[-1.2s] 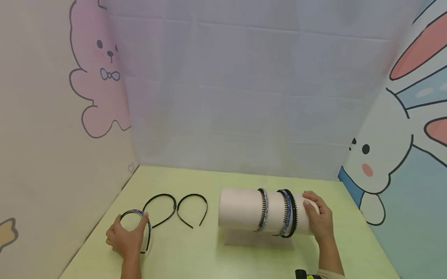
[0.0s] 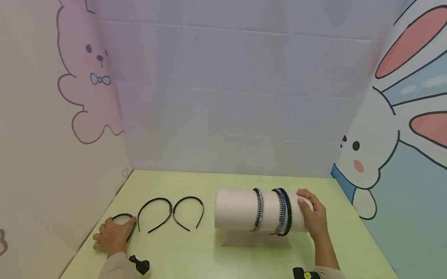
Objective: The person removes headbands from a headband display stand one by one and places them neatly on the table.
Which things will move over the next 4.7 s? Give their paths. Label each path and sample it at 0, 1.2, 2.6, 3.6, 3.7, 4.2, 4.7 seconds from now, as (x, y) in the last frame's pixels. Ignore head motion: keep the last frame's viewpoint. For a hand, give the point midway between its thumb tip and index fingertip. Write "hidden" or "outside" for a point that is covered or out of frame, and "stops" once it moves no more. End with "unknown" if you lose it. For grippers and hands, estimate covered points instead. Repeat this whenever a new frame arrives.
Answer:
black headband with dark blue beads: (122, 228) (120, 226) (120, 217) stops
left hand: (121, 218) (118, 225) (110, 223) (142, 209) (151, 207) (193, 209) (207, 206)

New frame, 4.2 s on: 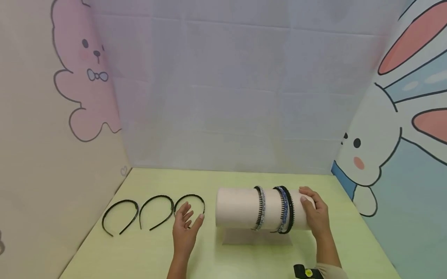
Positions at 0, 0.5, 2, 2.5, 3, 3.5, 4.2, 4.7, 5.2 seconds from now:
toothed headband with silver beads: (261, 208) (261, 208) (261, 208) (260, 208) (261, 208) (257, 206) (247, 206) (242, 205) (238, 205)
left hand: (194, 208) (208, 205) (262, 193) (263, 202) (262, 202) (260, 203) (251, 201) (245, 201) (241, 201)

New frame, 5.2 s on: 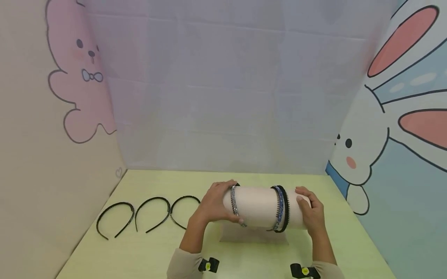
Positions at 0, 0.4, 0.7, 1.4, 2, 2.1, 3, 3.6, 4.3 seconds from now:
toothed headband with silver beads: (235, 205) (233, 206) (231, 206) (227, 204) (222, 203) (221, 203) (210, 214) (200, 231) (187, 234)
left hand: (239, 201) (237, 200) (235, 200) (229, 197) (223, 194) (222, 194) (208, 203) (198, 219) (189, 220)

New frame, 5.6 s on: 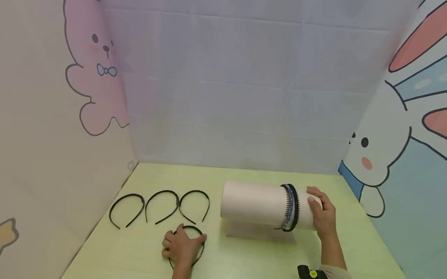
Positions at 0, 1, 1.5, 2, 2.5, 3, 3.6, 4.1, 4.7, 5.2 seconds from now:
left hand: (192, 231) (194, 228) (193, 224) (201, 215) (211, 210) (228, 205) (248, 193) (273, 191) (289, 187) (295, 196)

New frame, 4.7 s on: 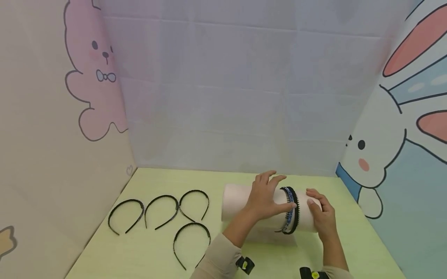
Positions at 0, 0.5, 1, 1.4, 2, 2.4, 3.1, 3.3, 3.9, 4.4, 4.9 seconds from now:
toothed headband with bright blue beads: (290, 210) (290, 210) (289, 210) (283, 209) (274, 207) (266, 206) (261, 207) (256, 206) (245, 205) (241, 205) (240, 206)
left hand: (289, 190) (295, 199) (291, 204) (288, 205) (277, 202) (270, 202) (265, 203) (260, 203) (249, 201) (245, 203) (244, 203)

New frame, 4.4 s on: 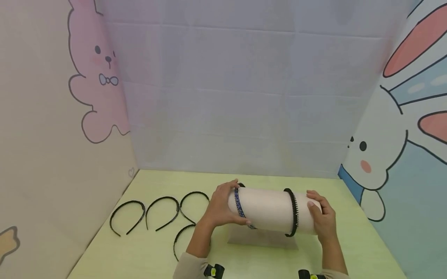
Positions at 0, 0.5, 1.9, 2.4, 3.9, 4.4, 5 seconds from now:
toothed headband with bright blue beads: (240, 207) (240, 207) (228, 206) (227, 206) (208, 238) (194, 241) (167, 245)
left hand: (244, 204) (244, 204) (227, 198) (227, 199) (207, 224) (197, 229) (171, 232)

